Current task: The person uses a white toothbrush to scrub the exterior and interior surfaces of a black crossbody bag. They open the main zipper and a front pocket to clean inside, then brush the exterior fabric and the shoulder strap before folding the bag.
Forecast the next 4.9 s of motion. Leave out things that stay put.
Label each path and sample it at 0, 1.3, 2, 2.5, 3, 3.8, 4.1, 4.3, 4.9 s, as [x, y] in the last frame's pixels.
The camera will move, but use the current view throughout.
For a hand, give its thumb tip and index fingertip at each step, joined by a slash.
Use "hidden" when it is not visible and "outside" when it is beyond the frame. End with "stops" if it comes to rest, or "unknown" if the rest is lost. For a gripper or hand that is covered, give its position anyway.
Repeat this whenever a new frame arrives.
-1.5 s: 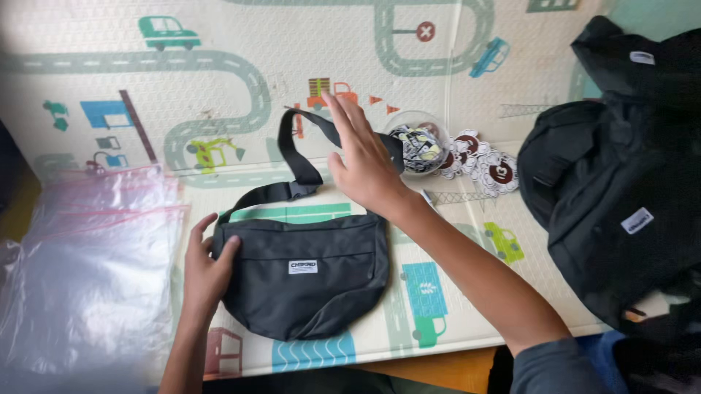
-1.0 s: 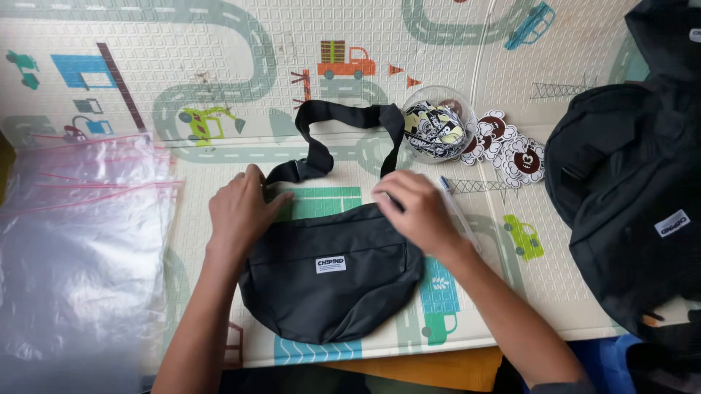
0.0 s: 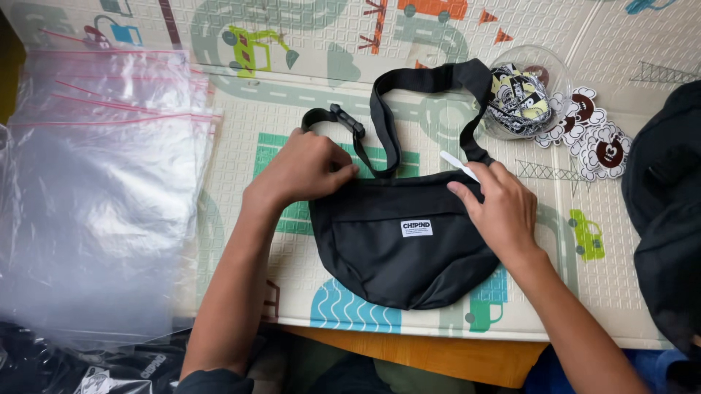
black crossbody bag: [410, 232] [428, 223] [428, 223] [427, 224] [432, 215] [430, 218] [430, 222] [427, 222] [433, 218]
white toothbrush: [471, 173] [375, 201] [517, 166] [530, 168] [382, 202] [345, 219] [343, 212] [382, 207] [404, 208]
left hand: [355, 171]/[343, 183] [352, 179]/[352, 179] [349, 191]/[351, 187] [360, 187]/[356, 185] [342, 178]/[349, 174] [320, 231]/[332, 228] [319, 232]/[328, 230] [318, 229]/[325, 231] [321, 190]/[333, 186]
right hand: [451, 186]/[468, 169] [378, 208]/[369, 206] [524, 173]/[521, 169] [531, 173]/[529, 166] [384, 206]/[375, 203] [348, 223]/[338, 222] [349, 215]/[342, 206] [390, 209]/[382, 205] [405, 205]/[399, 201]

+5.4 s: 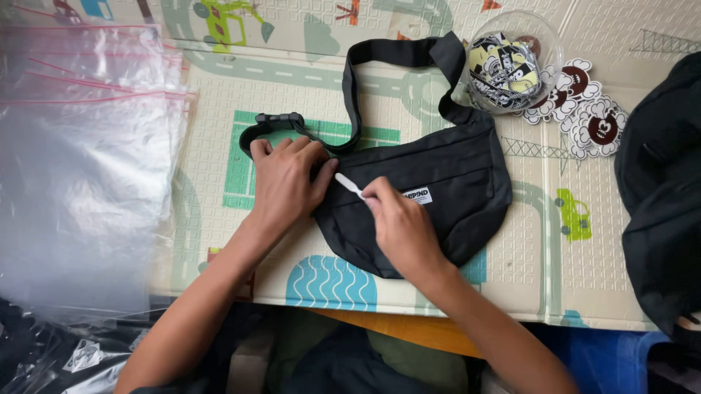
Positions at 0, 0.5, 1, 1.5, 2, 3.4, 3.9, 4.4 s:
black crossbody bag: [414, 197] [416, 196] [413, 196] [405, 193] [397, 196] stops
white toothbrush: [365, 196] [374, 200] [451, 183] [492, 152] [528, 143] [439, 182] [528, 180] [434, 200]
left hand: [332, 165]/[321, 166] [342, 170]/[325, 167] [355, 177]/[352, 172] [390, 190]/[392, 163] [424, 169]/[432, 160] [392, 146]/[386, 143] [395, 146]/[403, 133] [414, 161]/[407, 162]
right hand: [369, 200]/[365, 196] [376, 203]/[375, 199] [457, 184]/[453, 179] [502, 155]/[501, 150] [539, 146]/[535, 140] [449, 187]/[440, 184] [542, 184]/[531, 177] [439, 201]/[432, 201]

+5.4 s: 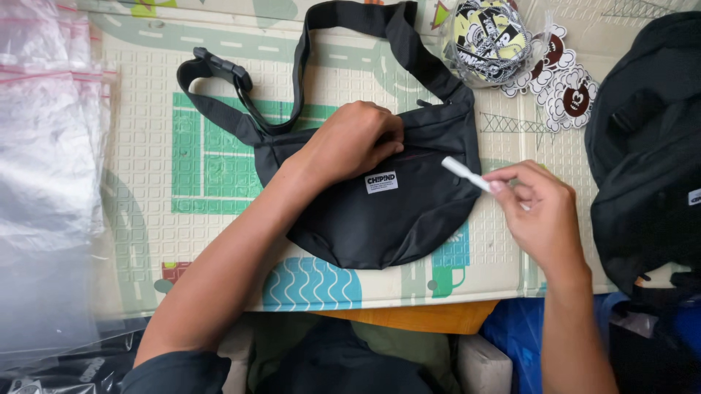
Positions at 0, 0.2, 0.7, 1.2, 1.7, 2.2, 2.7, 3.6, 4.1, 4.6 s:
white toothbrush: [483, 183] [413, 287] [409, 219] [422, 233] [403, 221] [396, 241] [406, 214] [410, 181] [342, 210] [386, 211]
left hand: [397, 148]/[393, 147] [396, 147]/[387, 146] [397, 133]/[390, 136] [351, 164]/[352, 137] [318, 148]/[322, 148] [339, 235]/[331, 150] [337, 237]/[329, 151] [298, 197]/[292, 180] [279, 183]/[281, 176] [281, 208]/[297, 187]
right hand: [492, 185]/[484, 180] [413, 279]/[406, 287] [415, 217]/[404, 216] [427, 231]/[428, 229] [409, 221]/[405, 218] [396, 234]/[404, 239] [410, 206]/[417, 210] [418, 181]/[415, 182] [349, 209]/[349, 209] [392, 207]/[390, 213]

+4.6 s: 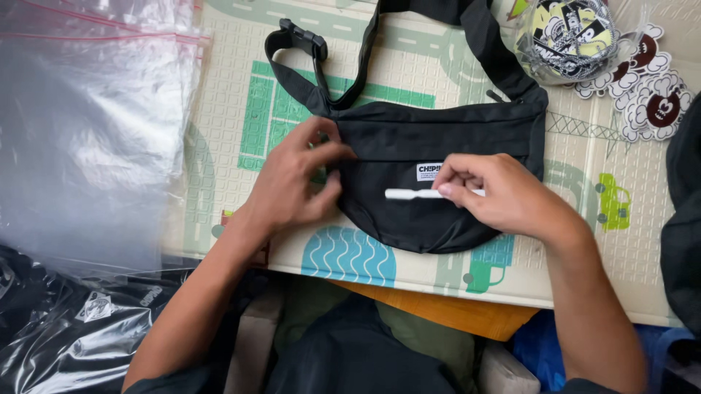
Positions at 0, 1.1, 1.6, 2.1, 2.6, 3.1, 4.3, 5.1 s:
black crossbody bag: [433, 171] [428, 176] [435, 181] [436, 184] [438, 187] [433, 171] [450, 146] [451, 142]
white toothbrush: [434, 194] [457, 203] [440, 260] [444, 232] [428, 254] [465, 175] [440, 170] [431, 173]
left hand: [335, 174]/[352, 157] [330, 206]/[339, 201] [360, 227]/[359, 227] [356, 224]/[360, 227] [358, 223]/[356, 227] [355, 210]/[350, 210] [384, 178]/[385, 158] [381, 186]/[397, 161]
right hand: [440, 190]/[437, 196] [472, 193]/[467, 197] [442, 251]/[439, 258] [450, 229]/[442, 230] [426, 245]/[429, 248] [467, 180]/[468, 176] [445, 164]/[446, 162] [441, 171]/[443, 167]

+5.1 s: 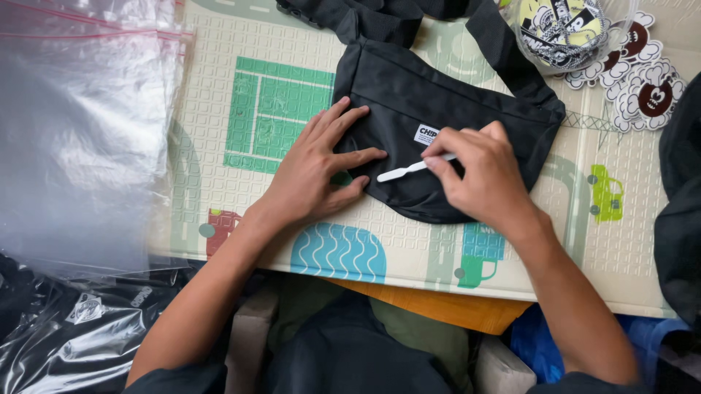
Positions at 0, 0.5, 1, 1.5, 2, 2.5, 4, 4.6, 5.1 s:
black crossbody bag: [437, 135] [439, 135] [438, 135] [438, 134] [437, 133] [440, 132] [421, 135] stops
white toothbrush: [418, 166] [423, 185] [411, 184] [416, 175] [416, 195] [491, 117] [509, 115] [514, 112] [514, 110]
left hand: [368, 181]/[383, 155] [368, 180]/[384, 154] [368, 181]/[382, 154] [367, 182]/[384, 153] [366, 182]/[384, 153] [368, 178]/[386, 149] [496, 162]/[481, 138] [487, 139]/[482, 134] [346, 107]/[335, 104]
right hand: [428, 164]/[431, 160] [426, 177]/[428, 181] [415, 176]/[419, 180] [424, 165]/[422, 170] [421, 187]/[423, 198] [511, 113]/[497, 116] [514, 122]/[513, 125] [514, 130]/[513, 123] [507, 142]/[511, 127]

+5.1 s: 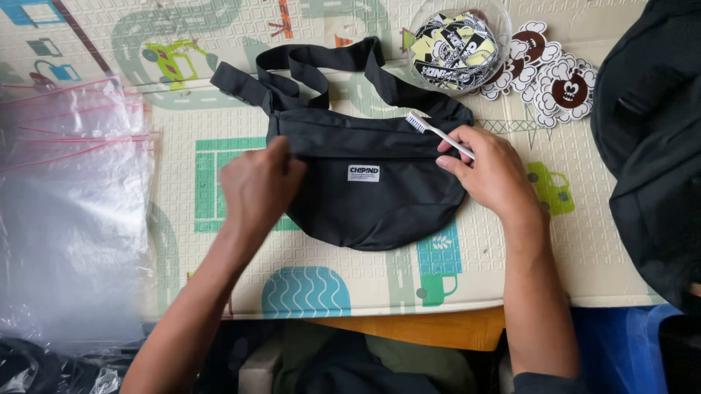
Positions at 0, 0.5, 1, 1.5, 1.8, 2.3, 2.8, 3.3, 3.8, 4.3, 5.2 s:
black crossbody bag: [366, 174] [347, 172] [340, 172] [338, 174] [338, 170] [316, 171] [322, 168] [328, 172] [324, 170] [327, 169] [330, 169]
white toothbrush: [440, 135] [422, 133] [413, 204] [473, 184] [479, 172] [465, 130] [407, 190] [344, 260] [375, 239] [404, 207] [399, 198]
left hand: [291, 165]/[280, 164] [366, 187]/[375, 169] [370, 167]/[353, 152] [387, 182]/[379, 174] [422, 198]/[407, 194] [374, 164]/[363, 176] [377, 147]/[371, 162] [394, 167]/[392, 173] [375, 146]/[376, 165] [377, 150]/[375, 160] [385, 155]/[381, 163]
right hand: [442, 163]/[443, 149] [413, 150]/[416, 136] [418, 217]/[420, 207] [475, 187]/[477, 179] [487, 180]/[485, 176] [468, 131]/[473, 135] [408, 197]/[410, 198] [348, 259]/[347, 260] [376, 241]/[376, 240] [405, 206]/[405, 208] [400, 198]/[404, 199]

